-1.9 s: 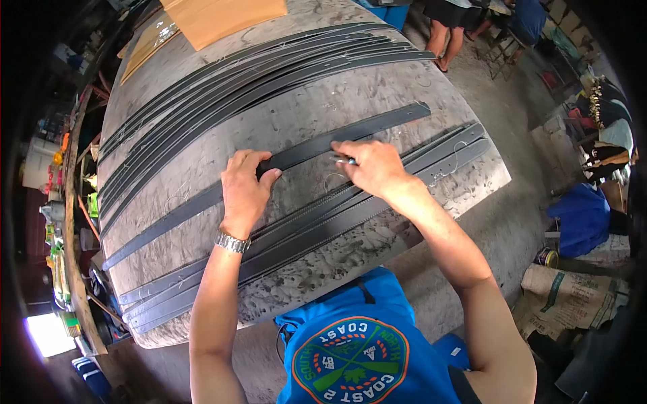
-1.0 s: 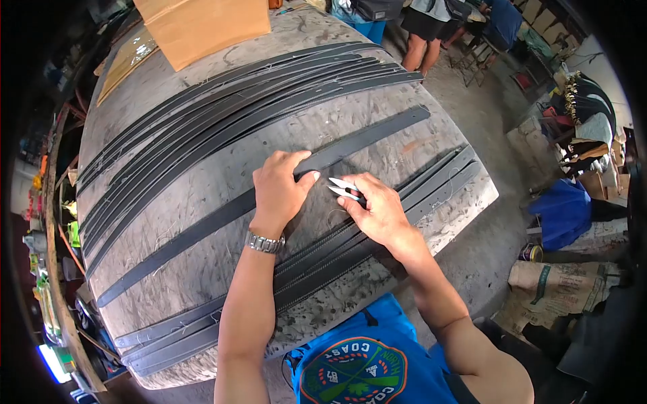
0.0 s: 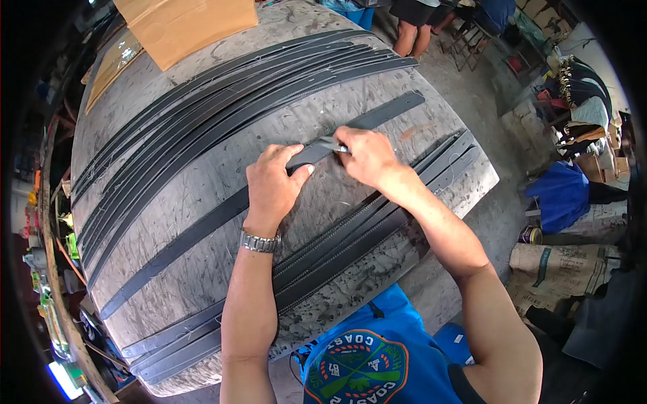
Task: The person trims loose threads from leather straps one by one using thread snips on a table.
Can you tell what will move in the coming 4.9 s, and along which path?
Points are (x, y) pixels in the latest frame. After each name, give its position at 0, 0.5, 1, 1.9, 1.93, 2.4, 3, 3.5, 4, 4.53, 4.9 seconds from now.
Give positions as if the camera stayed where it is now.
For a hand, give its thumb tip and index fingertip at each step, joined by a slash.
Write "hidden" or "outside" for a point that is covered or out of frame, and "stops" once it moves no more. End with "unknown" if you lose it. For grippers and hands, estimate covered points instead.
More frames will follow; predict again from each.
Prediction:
long black leather strap: (295, 162) (303, 158) (323, 148) (314, 181) (314, 180) (309, 180) (310, 190) (310, 191) (308, 190) (309, 189) (311, 183)
small metal thread snips with blue handle: (338, 146) (403, 139) (401, 142) (385, 144) (385, 143) (380, 144) (374, 130) (376, 151) (376, 148) (384, 119) (384, 113)
left hand: (309, 170)/(301, 148) (308, 169)/(303, 145) (333, 149)/(329, 148) (357, 150)/(354, 143) (356, 149)/(354, 142) (353, 143)/(353, 140) (351, 147)/(349, 143) (349, 149)/(347, 145) (349, 149)/(348, 146) (354, 157)/(350, 149) (354, 156)/(350, 156)
right hand: (345, 150)/(340, 144) (395, 146)/(403, 133) (394, 149)/(401, 139) (382, 153)/(387, 137) (382, 153)/(387, 137) (376, 154)/(381, 137) (371, 137)/(373, 124) (373, 159)/(378, 143) (372, 157)/(377, 142) (381, 127)/(383, 115) (377, 115)/(380, 111)

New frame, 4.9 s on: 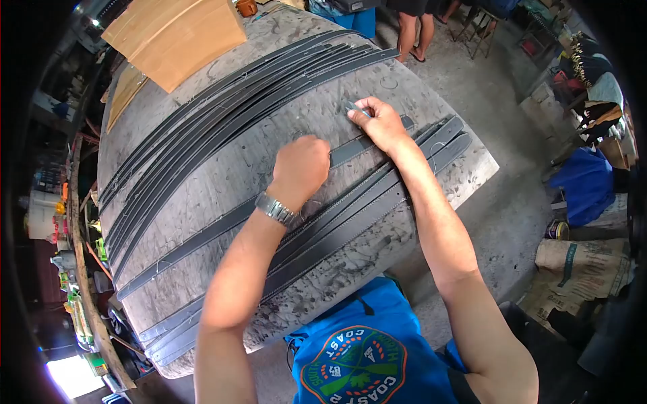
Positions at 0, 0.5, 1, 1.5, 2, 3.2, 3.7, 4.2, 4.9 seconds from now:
long black leather strap: (288, 185) (296, 183) (289, 184) (296, 184) (294, 184) (275, 195) (275, 196) (274, 197) (264, 201)
small metal thread snips with blue handle: (358, 110) (361, 111) (361, 112) (362, 113) (362, 113) (335, 156) (353, 137) (331, 153) (357, 145)
left hand: (324, 156)/(322, 157) (324, 157)/(323, 153) (321, 162)/(320, 155) (334, 156)/(333, 152) (325, 155)/(322, 151) (318, 151)/(314, 151) (316, 156)/(313, 151) (318, 169)/(311, 155) (315, 163)/(314, 145)
right hand: (349, 113)/(355, 108) (350, 115)/(356, 110) (350, 116)/(354, 112) (349, 117)/(354, 113) (350, 116)/(354, 114) (339, 163)/(348, 155) (352, 142)/(359, 134) (340, 154)/(341, 147) (340, 152)/(339, 142)

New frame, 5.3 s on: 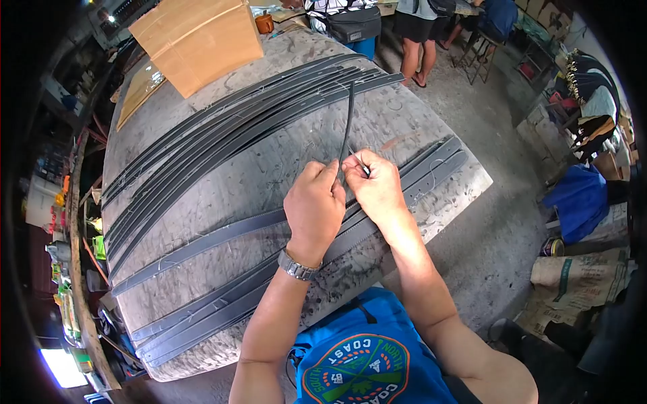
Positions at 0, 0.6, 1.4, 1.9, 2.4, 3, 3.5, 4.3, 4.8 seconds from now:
long black leather strap: (285, 215) (282, 219) (298, 228) (309, 218) (314, 227) (311, 221) (306, 222) (327, 215) (316, 218)
small metal thread snips with blue handle: (362, 165) (401, 166) (390, 162) (418, 160) (425, 169) (418, 167) (403, 174) (390, 178) (393, 171)
left hand: (337, 181)/(336, 163) (334, 195)/(338, 170) (347, 205)/(359, 175) (355, 199)/(359, 176) (382, 167)/(382, 162) (360, 167)/(356, 163) (357, 163)/(353, 162) (372, 178)/(370, 173) (349, 175)/(350, 169)
right hand: (348, 166)/(348, 163) (382, 167)/(380, 163) (377, 162)/(378, 159) (399, 157)/(398, 170) (400, 164)/(400, 174) (393, 164)/(395, 176) (399, 186)/(405, 172) (393, 184)/(398, 175) (394, 179)/(401, 171)

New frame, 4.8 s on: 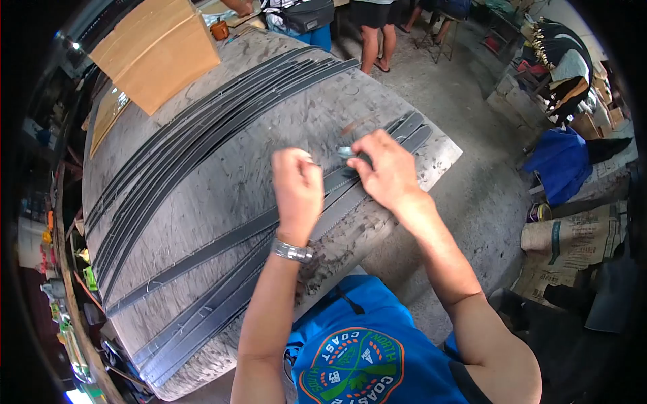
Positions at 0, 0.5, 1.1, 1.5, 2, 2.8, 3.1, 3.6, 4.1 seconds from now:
long black leather strap: (280, 212) (277, 209) (287, 222) (247, 243) (234, 226) (234, 176) (230, 186) (242, 174) (240, 175)
small metal thread snips with blue handle: (351, 154) (373, 172) (386, 198) (365, 192) (357, 165) (309, 152) stops
left hand: (306, 164)/(306, 158) (316, 198)/(305, 186) (323, 212)/(320, 197) (317, 247)/(297, 218) (241, 226)/(230, 215) (234, 178)/(231, 168) (266, 165)/(262, 158) (273, 154)/(271, 150) (265, 154)/(264, 153)
right hand: (353, 161)/(358, 152) (365, 179)/(367, 154) (379, 205)/(379, 176) (354, 199)/(352, 175) (355, 169)/(354, 145) (311, 159)/(314, 147) (310, 159)/(315, 147) (311, 159)/(315, 147) (307, 155)/(311, 144)

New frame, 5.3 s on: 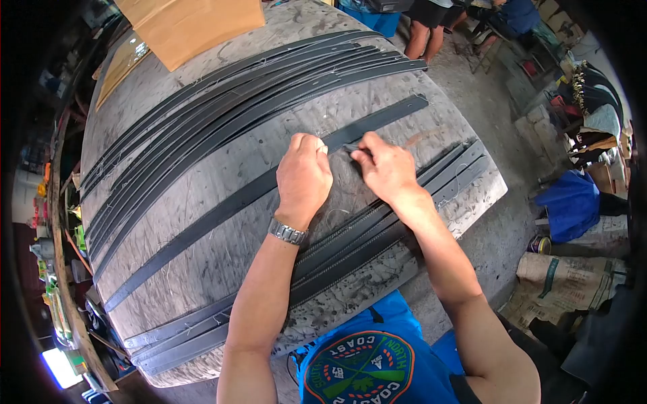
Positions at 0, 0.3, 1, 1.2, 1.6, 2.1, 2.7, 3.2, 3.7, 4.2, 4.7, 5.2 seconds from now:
long black leather strap: (283, 173) (284, 171) (280, 179) (285, 191) (292, 185) (291, 185) (290, 187) (290, 189) stops
small metal thread snips with blue handle: (353, 149) (386, 147) (385, 147) (385, 150) (372, 160) (372, 157) (369, 157) (369, 156) (365, 157) (368, 161) stops
left hand: (325, 153)/(322, 148) (326, 147)/(331, 135) (319, 144)/(326, 139) (333, 168)/(339, 157) (335, 163)/(335, 149) (338, 161)/(345, 135) stops
right hand: (356, 154)/(365, 149) (380, 153)/(391, 143) (379, 155)/(389, 142) (380, 159)/(389, 146) (370, 168)/(376, 154) (368, 168)/(374, 149) (367, 168)/(373, 151) (366, 167)/(371, 151) (356, 165)/(361, 152) (362, 173)/(368, 153) (363, 173)/(368, 156) (352, 172)/(359, 162)

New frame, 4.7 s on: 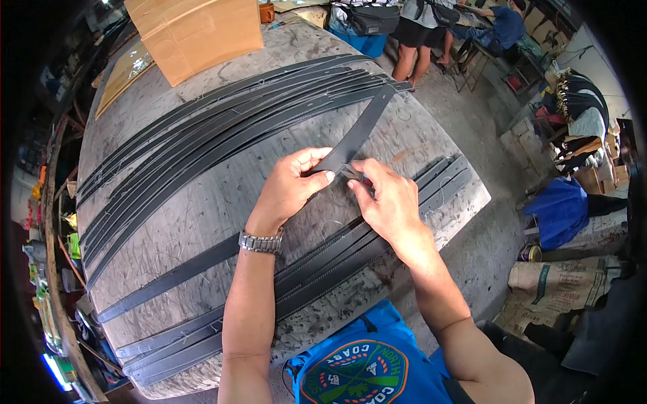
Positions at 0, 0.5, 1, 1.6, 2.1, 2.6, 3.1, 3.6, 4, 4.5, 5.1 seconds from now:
small metal thread snips with blue handle: (355, 174) (356, 179) (354, 179) (364, 174) (357, 173) (371, 178) (365, 176) (362, 177) (364, 182) (366, 175) (364, 174)
left hand: (332, 175)/(335, 154) (332, 176)/(334, 154) (331, 176)/(334, 156) (325, 168)/(329, 150) (328, 174)/(334, 157) (339, 174)/(340, 159) (342, 175)/(343, 160) (342, 178)/(343, 162) (340, 179)/(344, 165) (336, 175)/(338, 159) (336, 176)/(339, 161)
right hand: (355, 185)/(359, 169) (344, 185)/(350, 176) (340, 182)/(348, 178) (353, 182)/(360, 172) (347, 182)/(354, 170) (360, 186)/(367, 172) (358, 186)/(365, 173) (360, 187)/(365, 174) (348, 187)/(352, 181) (356, 184)/(363, 172) (355, 183)/(364, 172)

